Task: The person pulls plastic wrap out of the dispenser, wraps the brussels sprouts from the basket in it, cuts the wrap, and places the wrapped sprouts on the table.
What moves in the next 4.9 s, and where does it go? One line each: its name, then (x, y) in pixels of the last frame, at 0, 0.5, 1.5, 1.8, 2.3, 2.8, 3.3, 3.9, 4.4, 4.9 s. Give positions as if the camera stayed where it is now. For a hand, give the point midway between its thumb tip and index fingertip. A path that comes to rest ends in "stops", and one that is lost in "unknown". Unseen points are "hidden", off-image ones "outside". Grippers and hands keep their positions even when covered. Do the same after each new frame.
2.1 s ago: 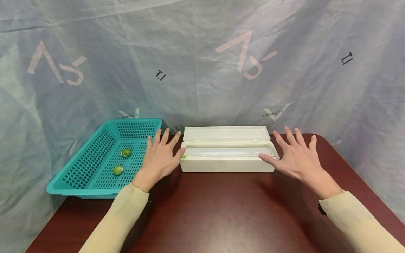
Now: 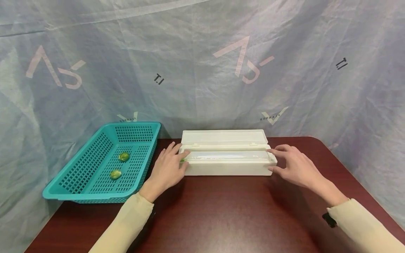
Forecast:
left hand: (188, 157) (188, 158) (189, 147) (189, 145) (189, 142) stops
right hand: (269, 160) (267, 161) (265, 158) (264, 157) (243, 156) (241, 156) (249, 152) (260, 154) (265, 152) (263, 148)

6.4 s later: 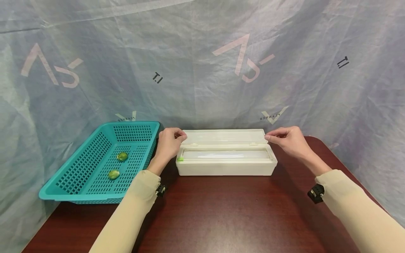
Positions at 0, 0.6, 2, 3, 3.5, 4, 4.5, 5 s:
left hand: (186, 136) (185, 132) (180, 124) (176, 129) (176, 132) (177, 132) (176, 130) (176, 135)
right hand: (266, 138) (271, 134) (281, 124) (294, 131) (282, 140) (257, 133) (280, 128) (291, 138)

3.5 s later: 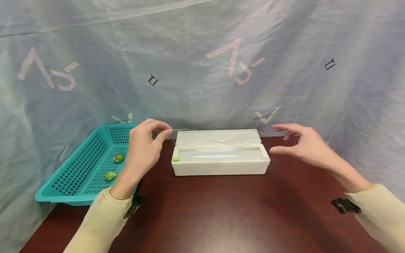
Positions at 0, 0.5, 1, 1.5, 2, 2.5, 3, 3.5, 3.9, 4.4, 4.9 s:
clear plastic wrap: (218, 141) (216, 141) (220, 138) (223, 143) (223, 153) (224, 164) (225, 178) (225, 185) (224, 189) (224, 195) (223, 196)
left hand: (171, 132) (171, 132) (171, 130) (171, 135) (169, 153) (170, 174) (172, 197) (172, 210) (174, 218) (176, 226) (176, 228)
right hand: (273, 138) (249, 132) (270, 127) (281, 137) (287, 156) (291, 176) (290, 200) (288, 212) (287, 218) (280, 226) (272, 230)

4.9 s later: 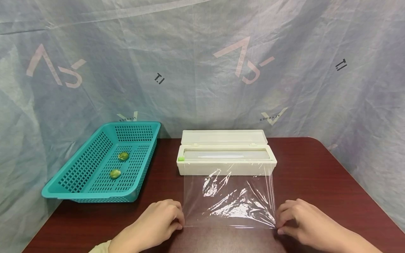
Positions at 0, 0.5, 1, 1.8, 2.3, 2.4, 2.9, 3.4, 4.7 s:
left hand: (181, 228) (183, 229) (190, 212) (187, 211) (186, 211) (185, 210) (178, 201) (153, 164) (130, 148)
right hand: (279, 234) (275, 234) (270, 222) (268, 214) stops

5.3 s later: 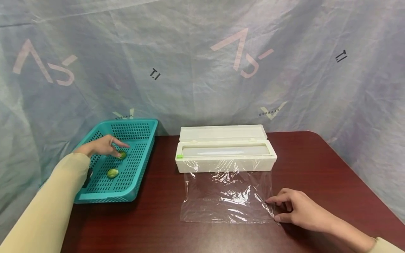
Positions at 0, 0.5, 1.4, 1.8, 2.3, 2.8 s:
green brussels sprout: (121, 155) (121, 155) (128, 160) (127, 159) (127, 148) (133, 145)
left hand: (125, 152) (123, 155) (130, 160) (129, 158) (128, 149) (134, 145)

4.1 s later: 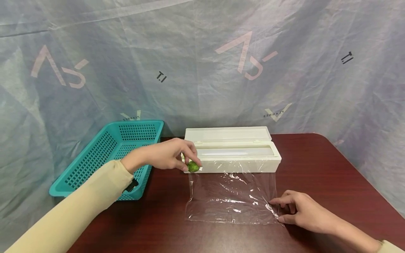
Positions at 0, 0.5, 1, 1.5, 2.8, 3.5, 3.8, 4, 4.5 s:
green brussels sprout: (194, 167) (206, 180) (218, 192) (228, 200) (233, 211) stops
left hand: (195, 170) (209, 184) (219, 196) (229, 203) (234, 214) (237, 208) (221, 207) (202, 224) (193, 226)
right hand: (274, 212) (274, 211) (274, 211) (273, 211) (274, 212) (269, 215) (269, 221) (269, 223) (273, 225)

